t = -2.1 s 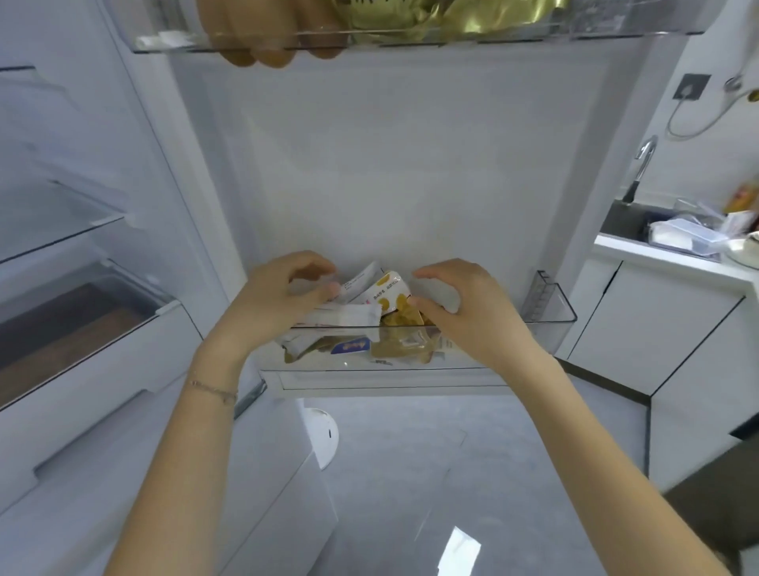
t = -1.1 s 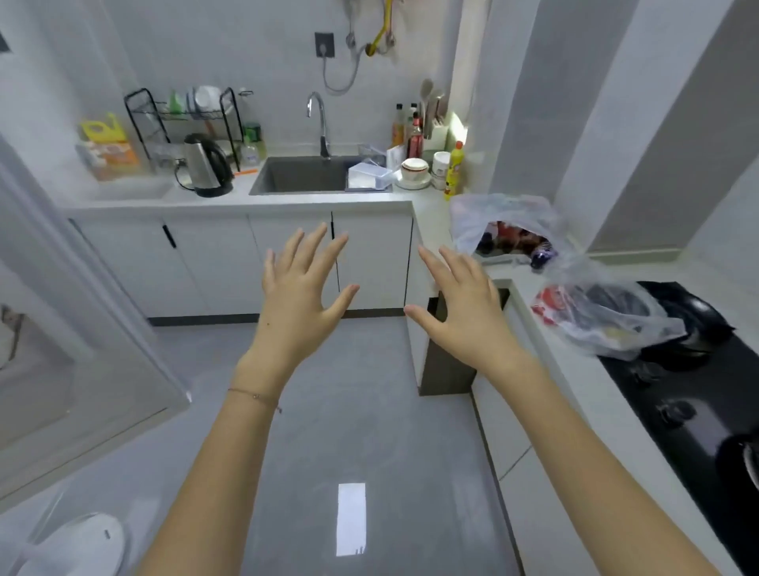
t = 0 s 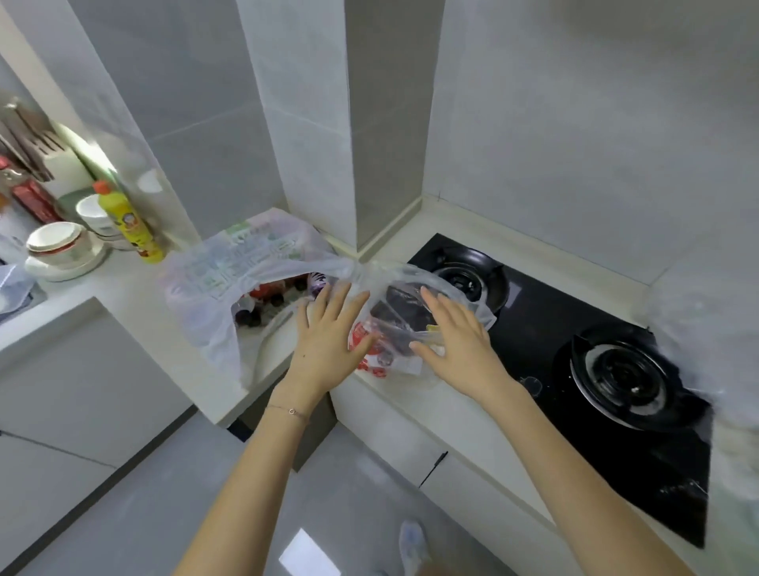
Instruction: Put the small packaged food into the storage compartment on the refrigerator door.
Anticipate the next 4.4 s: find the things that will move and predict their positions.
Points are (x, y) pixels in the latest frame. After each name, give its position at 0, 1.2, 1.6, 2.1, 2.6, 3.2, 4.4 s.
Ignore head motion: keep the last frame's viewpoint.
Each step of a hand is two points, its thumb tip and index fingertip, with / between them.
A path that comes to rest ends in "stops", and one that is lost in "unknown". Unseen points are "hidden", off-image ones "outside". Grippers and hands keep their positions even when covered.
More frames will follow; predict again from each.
gold and white snack packet: (434, 334) (434, 334) (430, 334) (425, 319) (401, 297) (380, 316) (362, 311)
left hand: (374, 330)/(366, 291) (413, 315)/(416, 295) (405, 319)/(407, 301) (411, 322)/(410, 302) (399, 300)/(397, 297) (377, 312)/(371, 317) (362, 311)/(355, 314)
right hand: (412, 338)/(427, 285) (432, 331)/(436, 308) (430, 339)/(438, 322) (427, 319)/(430, 310) (410, 297)/(414, 291) (412, 338)/(407, 337) (419, 332)/(431, 329)

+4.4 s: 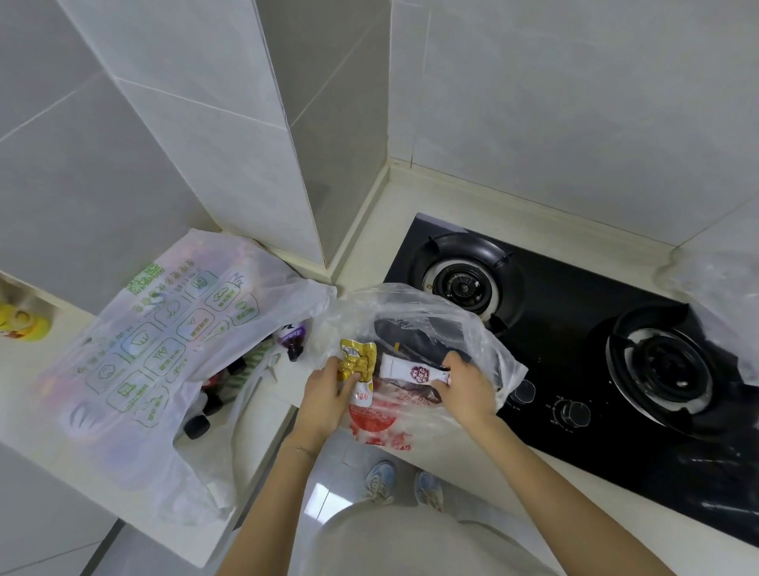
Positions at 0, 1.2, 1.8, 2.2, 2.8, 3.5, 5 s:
gold and white snack packet: (358, 368) (368, 351) (349, 334) (337, 347) outside outside hidden
white sachet with red logo: (413, 373) (425, 374) (405, 343) (403, 343) (285, 520) outside hidden
black stick sachet: (415, 355) (429, 359) (416, 323) (419, 327) (282, 497) outside hidden
left hand: (358, 371)/(349, 373) (367, 356)/(366, 349) (345, 341)/(345, 336) (337, 356)/(337, 351) outside unknown
right hand: (435, 377)/(449, 368) (439, 378)/(437, 375) (409, 349)/(408, 344) (410, 354)/(407, 349) (304, 541)/(297, 546) outside unknown

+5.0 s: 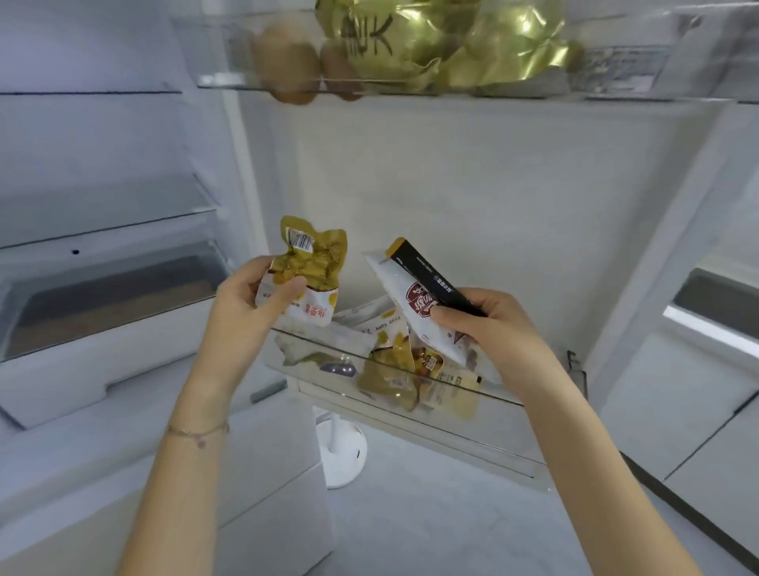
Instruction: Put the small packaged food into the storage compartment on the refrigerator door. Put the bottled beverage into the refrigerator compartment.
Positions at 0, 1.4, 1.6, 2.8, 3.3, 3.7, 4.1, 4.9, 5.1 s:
gold and white snack packet: (305, 268) (354, 304) (362, 305) (352, 296) (352, 296) hidden hidden hidden hidden
white sachet with red logo: (416, 305) (406, 352) (410, 357) (481, 404) (481, 404) (481, 404) hidden hidden hidden
black stick sachet: (434, 279) (417, 328) (444, 310) (458, 372) (458, 372) hidden hidden hidden hidden
left hand: (304, 275)/(307, 261) (333, 293)/(340, 289) (335, 294)/(338, 288) (410, 340)/(433, 296) (656, 543)/(701, 461) outside unknown
right hand: (428, 312)/(421, 305) (414, 341)/(419, 343) (442, 328)/(438, 333) (503, 376)/(554, 325) outside outside unknown

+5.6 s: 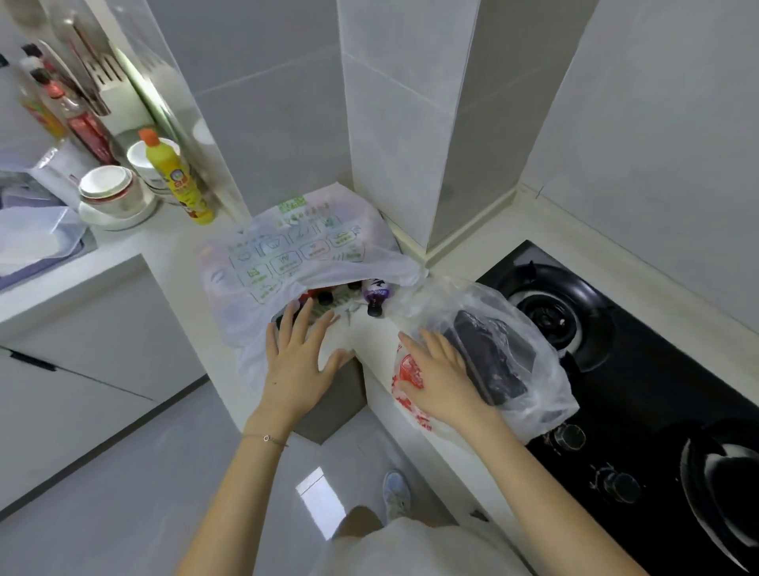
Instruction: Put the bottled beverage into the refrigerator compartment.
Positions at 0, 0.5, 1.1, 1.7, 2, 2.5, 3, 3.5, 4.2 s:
white shopping bag with green print: (299, 261) (299, 261) (297, 258) (294, 254) (294, 254) (288, 249) stops
left hand: (343, 346)/(331, 312) (322, 313)/(318, 292) (292, 290)/(294, 254) (280, 263)/(272, 251) (277, 257)/(272, 251) (278, 288)/(277, 263) (258, 299)/(254, 304) (254, 328)/(256, 287) (289, 308)/(286, 268)
right hand: (399, 375)/(403, 326) (353, 316)/(352, 282) (337, 260)/(344, 231) (325, 243)/(332, 222) (323, 235)/(327, 215) (293, 263)/(294, 242) (287, 302)/(306, 303) (275, 317)/(292, 325) (314, 283)/(316, 297)

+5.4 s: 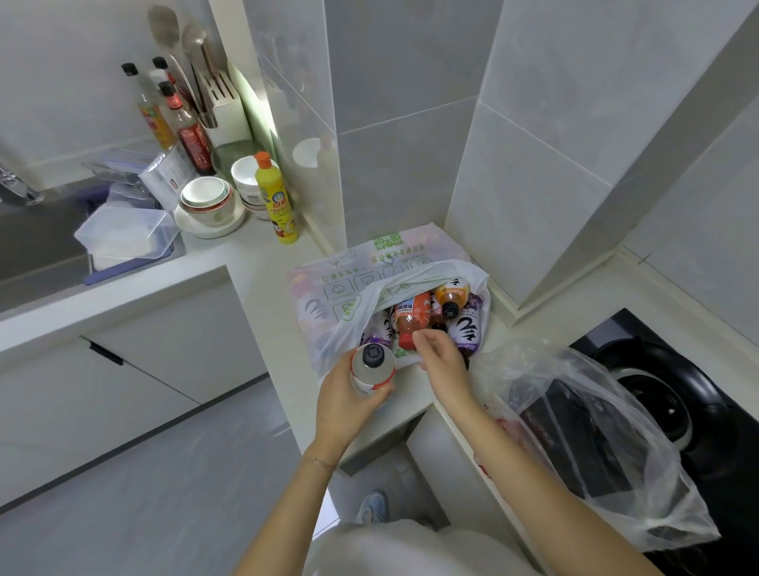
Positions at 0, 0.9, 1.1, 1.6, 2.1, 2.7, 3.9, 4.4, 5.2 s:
clear bottle with black cap and white label: (372, 369) (369, 370) (370, 370) (369, 370) (370, 370) (370, 368) outside hidden hidden
red drink bottle with red cap: (412, 317) (422, 322) (434, 325) (447, 328) (422, 363) (409, 355) (406, 516) hidden hidden
left hand: (395, 385)/(373, 354) (392, 385)/(365, 355) (392, 384)/(365, 354) (393, 383)/(368, 353) (393, 384)/(368, 354) (394, 384)/(367, 353) outside unknown
right hand: (411, 335)/(409, 335) (414, 349)/(412, 363) (434, 351)/(433, 365) (474, 343)/(475, 356) (431, 345)/(448, 357) (407, 358)/(409, 326) (396, 575)/(378, 473) unknown

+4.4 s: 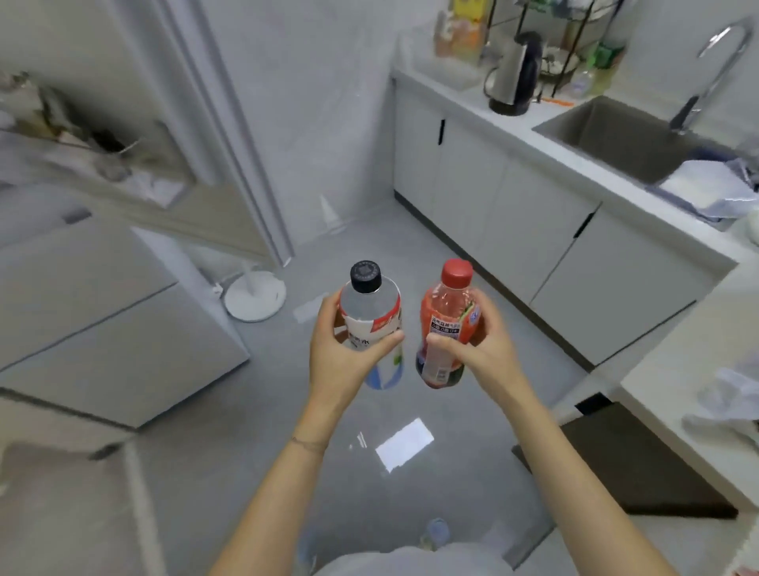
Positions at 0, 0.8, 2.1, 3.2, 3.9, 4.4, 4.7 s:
clear bottle with black cap and white label: (372, 323) outside outside outside outside outside outside
red drink bottle with red cap: (447, 325) outside outside outside outside outside outside
left hand: (407, 335)/(366, 289) outside outside outside outside outside outside
right hand: (421, 343)/(449, 292) outside outside outside outside outside outside

